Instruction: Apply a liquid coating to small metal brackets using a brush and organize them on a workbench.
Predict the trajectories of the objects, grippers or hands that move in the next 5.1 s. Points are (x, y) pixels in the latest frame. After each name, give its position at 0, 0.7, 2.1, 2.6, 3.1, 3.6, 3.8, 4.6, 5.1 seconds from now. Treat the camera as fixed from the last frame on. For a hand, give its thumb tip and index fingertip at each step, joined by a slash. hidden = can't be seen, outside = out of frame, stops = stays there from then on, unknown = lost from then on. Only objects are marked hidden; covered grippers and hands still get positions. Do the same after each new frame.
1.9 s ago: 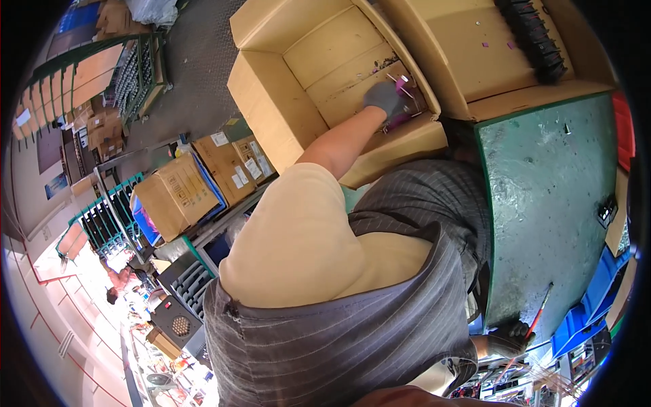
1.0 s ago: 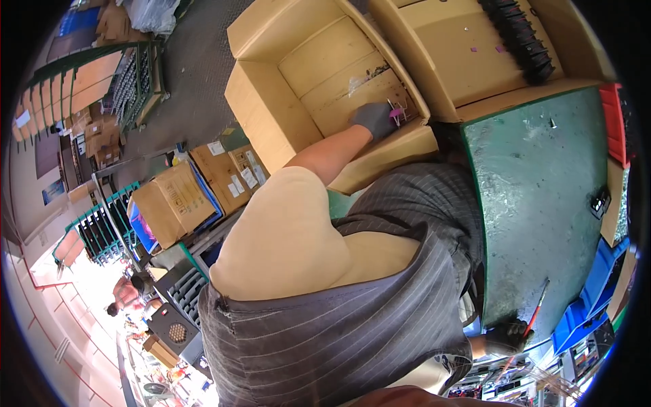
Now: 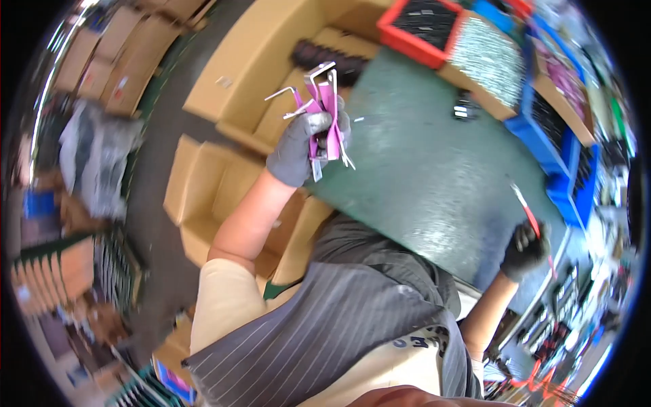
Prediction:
red-handled brush: (535, 225) (540, 18) (533, 269) (536, 281) (529, 277) (537, 289) (556, 265) (561, 280) (503, 303)
bunch of purple and silver metal brackets: (323, 114) (408, 119) (453, 176) (467, 192) (468, 191) (462, 191) (454, 195) (458, 190) (462, 195)
left hand: (326, 116)/(345, 105) (423, 136)/(427, 125) (453, 190)/(466, 178) (463, 208)/(476, 196) (465, 206)/(477, 192) (458, 205)/(470, 191) (452, 206)/(463, 188) (451, 204)/(461, 193) (457, 216)/(469, 198)
right hand: (550, 235)/(545, 223) (533, 4)/(525, 9) (567, 276)/(545, 274) (571, 293)/(552, 288) (560, 281)/(541, 279) (574, 300)/(556, 296) (587, 295)/(572, 289) (572, 331)/(555, 302) (492, 321)/(502, 320)

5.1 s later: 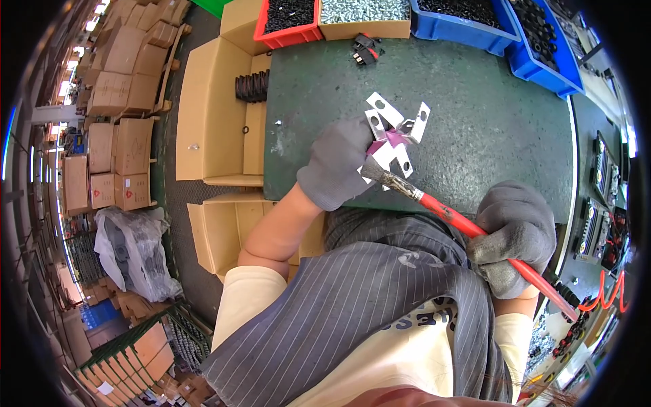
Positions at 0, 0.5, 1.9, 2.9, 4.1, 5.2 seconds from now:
red-handled brush: (476, 232) (489, 237) (518, 147) (473, 214) (485, 211) (485, 212)
bunch of purple and silver metal brackets: (390, 138) (388, 137) (398, 172) (396, 154) (387, 163) (371, 118)
left hand: (396, 161)/(399, 137) (398, 151)/(395, 131) (396, 184)/(393, 161) (394, 156)/(382, 137) (388, 162)/(381, 147) (365, 85)/(381, 86)
right hand: (471, 260)/(485, 255) (492, 265)/(499, 252) (545, 137)/(526, 134) (459, 209)/(461, 203) (474, 207)/(475, 207) (470, 207)/(478, 209)

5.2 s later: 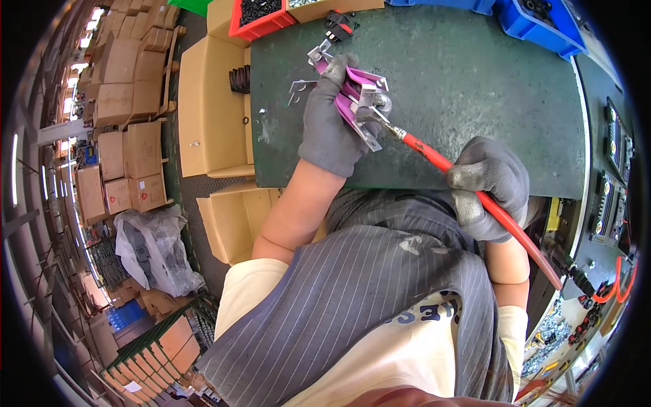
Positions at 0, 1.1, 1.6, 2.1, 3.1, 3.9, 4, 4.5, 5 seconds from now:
red-handled brush: (475, 188) (478, 194) (481, 197) (482, 200) (553, 156) (550, 159) (550, 158) (552, 155) (557, 150)
bunch of purple and silver metal brackets: (345, 96) (351, 84) (354, 83) (359, 83) (441, 56) outside outside outside hidden
left hand: (333, 63)/(351, 61) (328, 53)/(351, 52) (329, 52)/(353, 51) (335, 52)/(358, 51) (421, 20)/(441, 28) outside outside outside outside
right hand: (457, 183)/(465, 185) (467, 191)/(472, 192) (467, 193)/(476, 191) (468, 192)/(478, 191) (565, 162)/(559, 148) (565, 167)/(560, 158) (565, 166)/(560, 157) (571, 162)/(561, 152) (576, 157)/(565, 148)

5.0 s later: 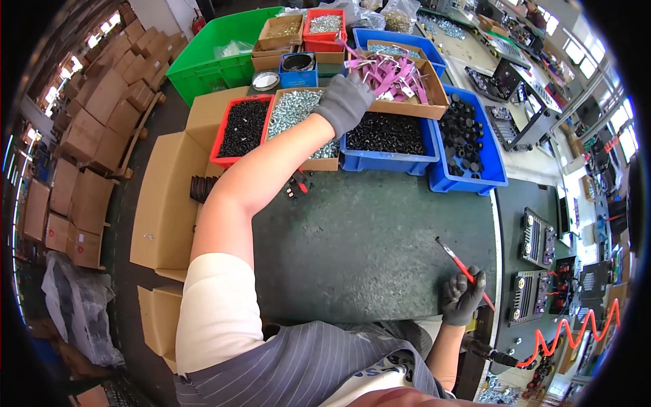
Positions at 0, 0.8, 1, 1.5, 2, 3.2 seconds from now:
red-handled brush: (468, 274) (388, 11) (320, 22) (301, 45) stops
left hand: (361, 102)/(367, 96) (322, 267)/(333, 256) (315, 267)/(324, 257) (316, 269)/(325, 261) (317, 269)/(325, 261) (387, 199)/(395, 192)
right hand: (487, 273)/(475, 270) (380, 30)/(379, 17) (322, 24)/(320, 19) (359, 35)/(363, 30) (365, 33)/(360, 28) (440, 257)/(429, 248)

